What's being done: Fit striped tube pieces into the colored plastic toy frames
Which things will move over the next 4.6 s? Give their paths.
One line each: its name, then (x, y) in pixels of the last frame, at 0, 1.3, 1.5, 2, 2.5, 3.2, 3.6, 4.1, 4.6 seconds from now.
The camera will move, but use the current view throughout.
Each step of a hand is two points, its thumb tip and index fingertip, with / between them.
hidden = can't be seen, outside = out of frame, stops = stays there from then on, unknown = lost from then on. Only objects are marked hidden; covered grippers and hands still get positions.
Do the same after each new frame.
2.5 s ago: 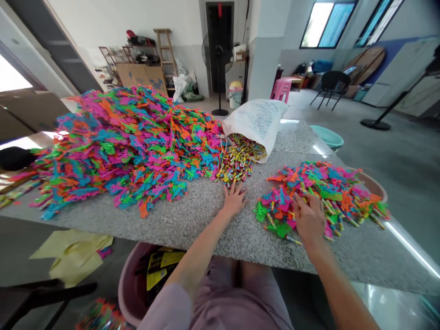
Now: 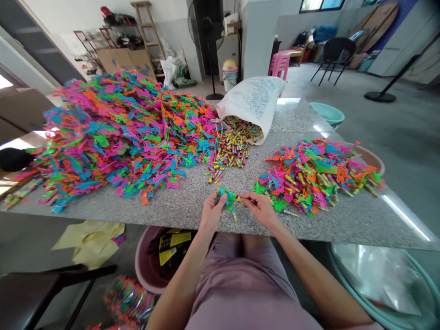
blue and orange plastic toy frame: hidden (211, 213) (212, 228) (216, 211) (218, 209) (269, 183) hidden hidden hidden
small bunch of striped tubes: (245, 199) (227, 210) (227, 216) (236, 210) (235, 207) hidden hidden hidden hidden
left hand: (229, 195)/(227, 196) (215, 236)/(214, 213) (209, 228)/(212, 224) (219, 209)/(217, 208) (222, 209)/(219, 207) (260, 205)/(257, 196) (231, 187)/(231, 182) (207, 189)/(209, 185) (199, 190)/(203, 188)
right hand: (242, 199)/(238, 200) (227, 213)/(226, 210) (228, 215)/(225, 213) (231, 211)/(225, 207) (235, 208)/(228, 206) (272, 189)/(270, 183) (244, 183)/(242, 177) (221, 182)/(225, 180) (217, 178)/(222, 174)

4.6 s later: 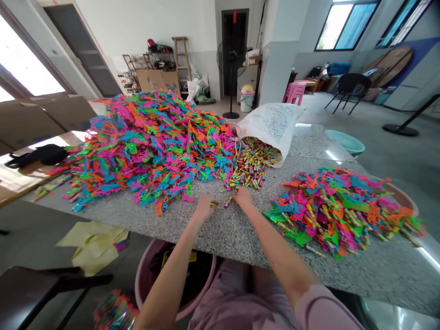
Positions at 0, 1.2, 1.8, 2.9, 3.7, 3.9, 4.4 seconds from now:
pink and green plastic toy frame: hidden hidden hidden hidden (203, 200) (200, 200) (216, 215)
bunch of striped tubes with red ends: (229, 201) (240, 202) (254, 192) hidden (230, 199) (234, 199) (241, 210)
left hand: (216, 206)/(220, 204) (229, 199)/(229, 194) (230, 204)/(234, 200) (211, 220)/(211, 213) (210, 201)/(204, 197) (206, 201)/(203, 199) (220, 213)/(217, 212)
right hand: (235, 195)/(239, 192) (234, 203)/(235, 202) (249, 191)/(250, 191) unknown

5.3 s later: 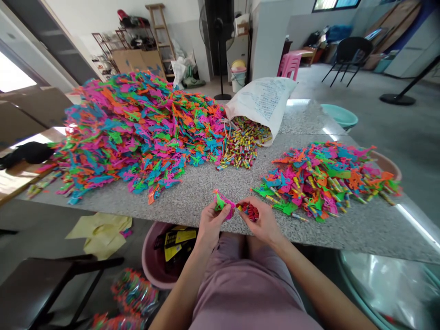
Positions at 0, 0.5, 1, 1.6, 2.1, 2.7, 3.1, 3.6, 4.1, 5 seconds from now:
pink and green plastic toy frame: (225, 205) (227, 205) (246, 194) hidden hidden hidden hidden hidden hidden hidden
blue and pink plastic toy frame: hidden hidden hidden (207, 194) (218, 202) (230, 206) (230, 207) (229, 205) (245, 194) hidden
bunch of striped tubes with red ends: (248, 211) (248, 212) (268, 204) (250, 199) (248, 206) (255, 207) (255, 209) (254, 209) (267, 202) (240, 201)
left hand: (231, 207)/(231, 207) (234, 205)/(232, 205) (229, 198)/(225, 191) (209, 196)/(201, 189) (225, 202)/(217, 200) (233, 202)/(230, 203) (236, 204)/(232, 206) (236, 203)/(233, 204) (230, 198)/(224, 190) (218, 195)/(217, 190)
right hand: (241, 212)/(238, 206) (246, 214)/(239, 205) (265, 204)/(261, 197) (242, 201)/(244, 199) (239, 207)/(241, 205) (246, 206)/(247, 203) (245, 209)/(246, 208) (245, 209)/(246, 209) (261, 201)/(261, 199) (232, 203)/(232, 200)

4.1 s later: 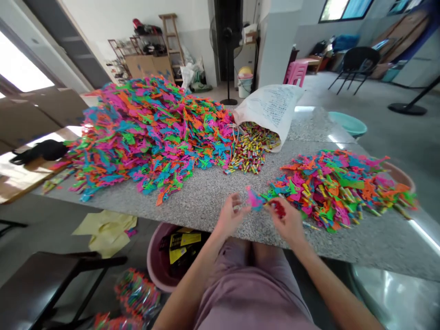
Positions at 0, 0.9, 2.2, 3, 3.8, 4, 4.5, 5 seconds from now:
pink and green plastic toy frame: hidden (206, 196) (206, 197) (241, 204) hidden hidden hidden hidden
green and pink plastic toy frame: hidden hidden hidden hidden (184, 182) (196, 193) (253, 196) (251, 195)
bunch of striped tubes with red ends: (278, 209) (251, 206) (299, 198) (265, 211) (290, 203) (263, 208) (256, 209) (270, 207)
left hand: (240, 203)/(234, 194) (229, 199)/(227, 194) (207, 200)/(207, 193) (246, 205)/(242, 202) (191, 185)/(182, 176) (202, 196)/(193, 184) (240, 206)/(244, 204) (251, 198)/(244, 191)
right hand: (272, 207)/(271, 205) (243, 207)/(242, 205) (291, 196)/(293, 191) (255, 208)/(254, 206) (284, 198)/(284, 193) (256, 209)/(258, 203) (246, 208)/(244, 207) (264, 205)/(260, 203)

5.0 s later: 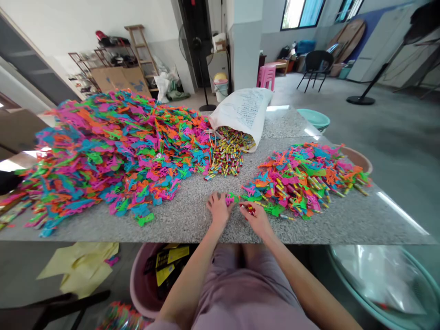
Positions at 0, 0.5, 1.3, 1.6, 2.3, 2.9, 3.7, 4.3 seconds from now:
green and pink plastic toy frame: (231, 200) (228, 209) (228, 207) (227, 206) hidden hidden hidden hidden
green and pink plastic toy frame: hidden hidden hidden hidden hidden (180, 226) (208, 222) (209, 221)
orange and green plastic toy frame: hidden hidden hidden hidden (149, 210) (190, 198) stops
bunch of striped tubes with red ends: (249, 209) (245, 210) (246, 213) (244, 214) (278, 185) (225, 219) (233, 223) (233, 227)
left hand: (232, 202)/(225, 197) (228, 203)/(226, 200) (228, 203)/(224, 200) (228, 203)/(223, 200) (177, 213)/(162, 206) (184, 224)/(182, 220) (210, 225)/(207, 224) (211, 225)/(208, 223)
right hand: (243, 209)/(240, 206) (237, 208)/(234, 205) (238, 211)/(234, 210) (236, 211)/(233, 213) (268, 184)/(272, 178) (219, 219)/(217, 219) (224, 221)/(218, 219) (224, 226)/(219, 227)

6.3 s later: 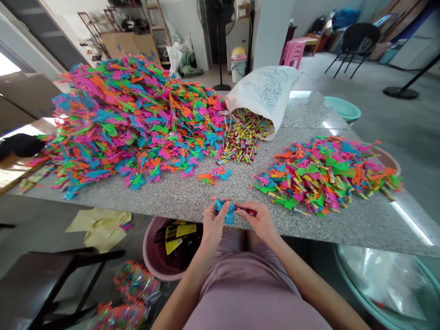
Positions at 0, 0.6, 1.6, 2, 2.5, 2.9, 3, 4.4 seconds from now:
orange and green plastic toy frame: (206, 178) (206, 178) (224, 200) (226, 201) (261, 184) hidden hidden hidden
pink, orange and blue plastic toy frame: (221, 173) (221, 173) (221, 173) (221, 173) (221, 173) (224, 186) (217, 189) (198, 189)
bunch of striped tubes with red ends: (248, 212) (250, 216) (244, 200) (247, 202) (280, 190) hidden hidden hidden
left hand: (229, 204)/(230, 202) (235, 202)/(235, 198) (229, 203)/(228, 199) (232, 204)/(232, 201) (242, 196)/(238, 183) (218, 191)/(218, 182) (215, 195)/(213, 185) (221, 195)/(218, 186)
right hand: (238, 211)/(234, 207) (239, 213)/(240, 212) (237, 201)/(236, 197) (238, 203)/(240, 200) (277, 187)/(277, 184) (240, 191)/(235, 178) (226, 195)/(220, 182) (237, 175)/(233, 171)

